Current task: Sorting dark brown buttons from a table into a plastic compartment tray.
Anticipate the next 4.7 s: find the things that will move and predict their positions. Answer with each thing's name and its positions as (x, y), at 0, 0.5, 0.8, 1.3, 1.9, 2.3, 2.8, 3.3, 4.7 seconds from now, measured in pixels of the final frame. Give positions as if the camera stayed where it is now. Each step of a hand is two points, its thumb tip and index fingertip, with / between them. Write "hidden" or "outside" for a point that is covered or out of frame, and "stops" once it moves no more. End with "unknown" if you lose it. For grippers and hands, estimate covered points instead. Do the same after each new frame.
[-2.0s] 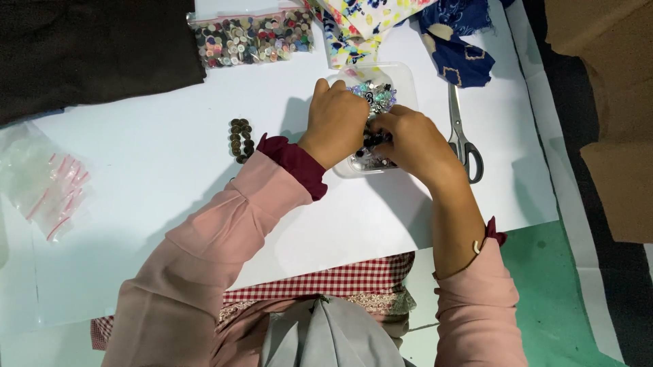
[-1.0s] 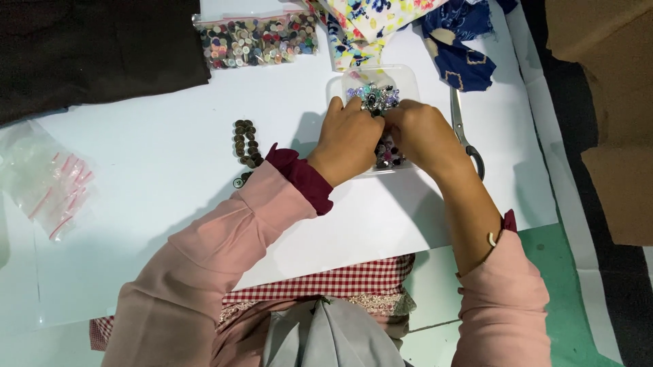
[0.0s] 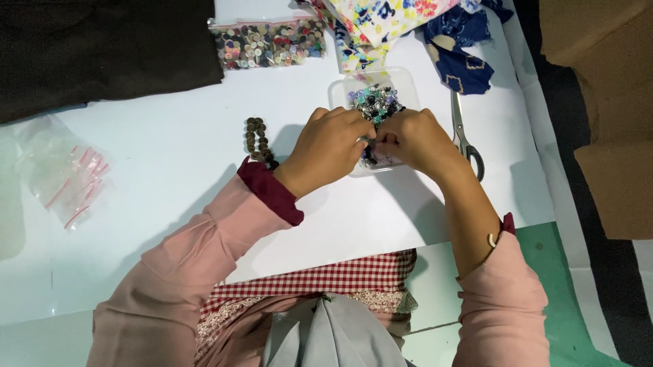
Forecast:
small clear zip bag: hidden hidden hidden (44, 213) (61, 213) (39, 215) (55, 204) (123, 148) (209, 130)
left hand: (362, 142)/(369, 137) (239, 147)/(245, 136) (127, 172)/(127, 163) (61, 220)/(7, 183) (53, 221)/(45, 210) (27, 210)/(19, 207) (42, 195)/(38, 190) (135, 162)/(118, 129) (229, 139)/(190, 135)
right hand: (380, 148)/(379, 138) (380, 111)/(374, 105) (251, 151)/(240, 149) (94, 193)/(69, 188) (84, 206)/(75, 202) (55, 203)/(50, 201) (48, 186)/(21, 185) (148, 136)/(110, 106) (219, 123)/(207, 116)

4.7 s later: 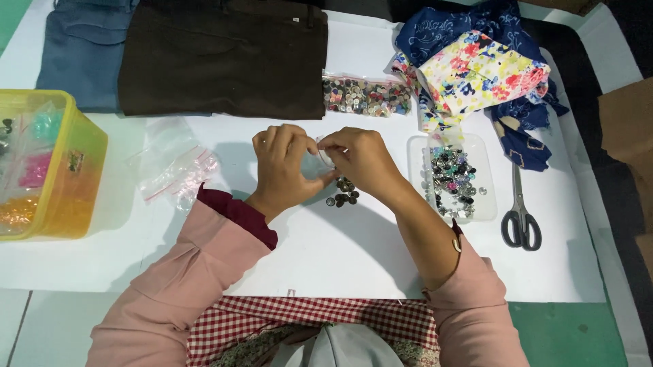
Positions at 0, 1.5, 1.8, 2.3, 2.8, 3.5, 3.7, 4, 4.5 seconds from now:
dark brown button: hidden (337, 151) (333, 129) hidden hidden hidden hidden hidden hidden
dark brown button: hidden hidden hidden (339, 156) (339, 156) (339, 157) (341, 137) (322, 133) hidden
left hand: (337, 166)/(313, 155) (329, 159)/(315, 130) stops
right hand: (330, 151)/(321, 143) (345, 151)/(338, 148) (337, 133)/(336, 123) (330, 135)/(324, 122) (356, 159)/(343, 148) (345, 157)/(338, 153) (347, 141)/(342, 132) (325, 140)/(324, 127) (343, 135)/(339, 126)

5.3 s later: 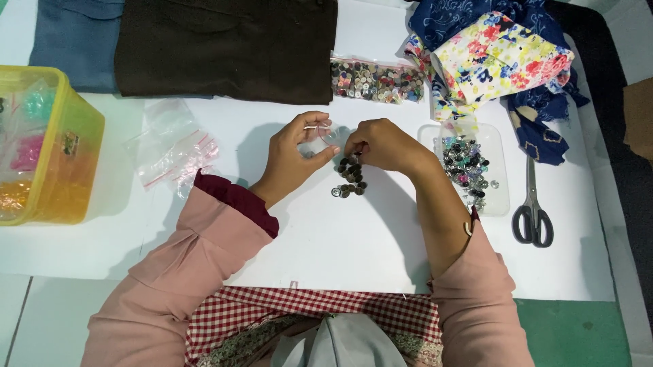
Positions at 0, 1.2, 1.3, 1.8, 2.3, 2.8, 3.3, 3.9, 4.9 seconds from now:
dark brown button: (356, 154) (336, 129) (331, 133) hidden hidden hidden hidden hidden hidden
right hand: (359, 157)/(348, 149) (337, 135)/(336, 122) (334, 136)/(331, 126) (349, 123)/(344, 117) (341, 166)/(338, 156) (348, 157)/(342, 153) (335, 138)/(334, 129) (347, 131)/(342, 123) (363, 166)/(351, 160)

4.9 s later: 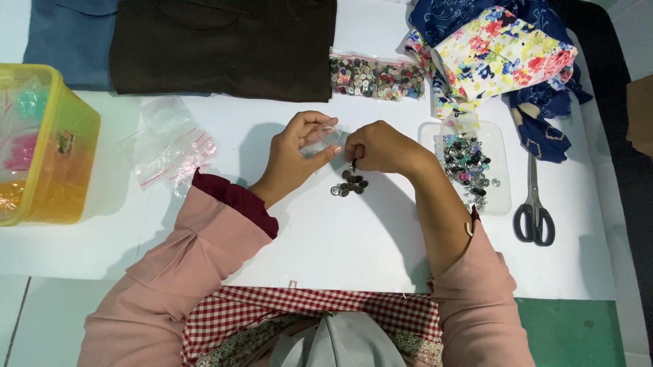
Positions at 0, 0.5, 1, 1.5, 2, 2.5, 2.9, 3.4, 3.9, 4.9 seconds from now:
small clear zip bag: (324, 138) (323, 138) (323, 142) (321, 140) (327, 144) (326, 151) (318, 142) (321, 143) (320, 139) (318, 146)
dark brown button: (354, 163) (353, 133) (329, 134) hidden hidden hidden hidden hidden hidden hidden
left hand: (338, 150)/(327, 123) (339, 148)/(327, 122) (343, 153)/(330, 126) (325, 145)/(321, 100) (333, 161)/(331, 112) (338, 177)/(344, 124) (334, 152)/(327, 123) (340, 154)/(328, 127) (335, 148)/(325, 124) (340, 152)/(329, 130)
right hand: (363, 165)/(350, 158) (358, 139)/(351, 129) (335, 137)/(330, 127) (341, 144)/(329, 132) (337, 134)/(336, 129) (333, 146)/(329, 145) (341, 134)/(341, 119) (342, 175)/(339, 163) (349, 165)/(341, 161) (323, 141)/(316, 137)

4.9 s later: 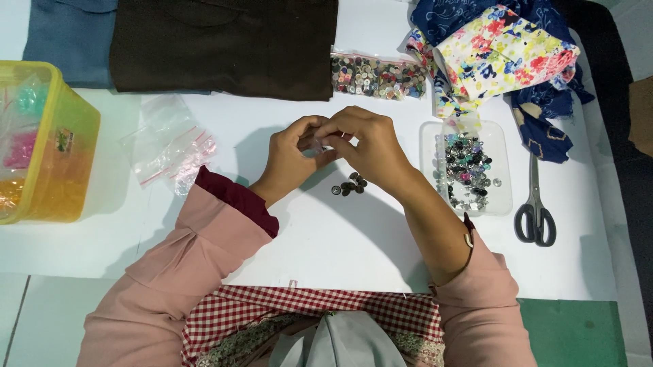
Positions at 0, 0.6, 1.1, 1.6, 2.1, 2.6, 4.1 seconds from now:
dark brown button: (354, 175) (354, 175) (352, 174) (349, 172) (346, 126) (331, 137) hidden
right hand: (325, 139)/(318, 135) (343, 134)/(331, 126) (356, 174)/(347, 172) (358, 173)/(349, 173) (351, 127)/(348, 118) (340, 136)/(333, 130) (338, 136)/(331, 130)

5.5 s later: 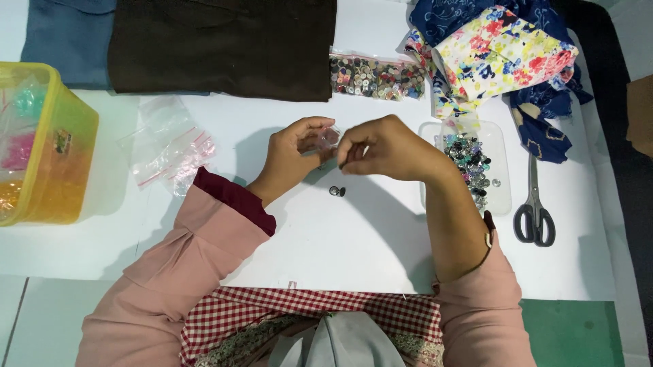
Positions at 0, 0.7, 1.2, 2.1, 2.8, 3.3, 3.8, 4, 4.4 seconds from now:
small clear zip bag: (325, 140) (323, 136) (322, 134) (325, 137) (326, 145) (333, 143) (334, 144) (337, 147) (312, 158)
left hand: (337, 151)/(332, 122) (336, 147)/(329, 118) (332, 144)/(325, 114) (332, 147)/(327, 117) (340, 155)/(336, 128) (336, 147)/(339, 122) (336, 160)/(335, 140) (338, 152)/(338, 140) (323, 173)/(319, 152)
right hand: (346, 172)/(339, 164) (337, 135)/(339, 130) (339, 196)/(328, 188) (363, 139)/(358, 136) (337, 135)/(328, 130) (344, 140)/(341, 134) (348, 134)/(343, 125) (348, 129)/(345, 117) (322, 142)/(322, 130)

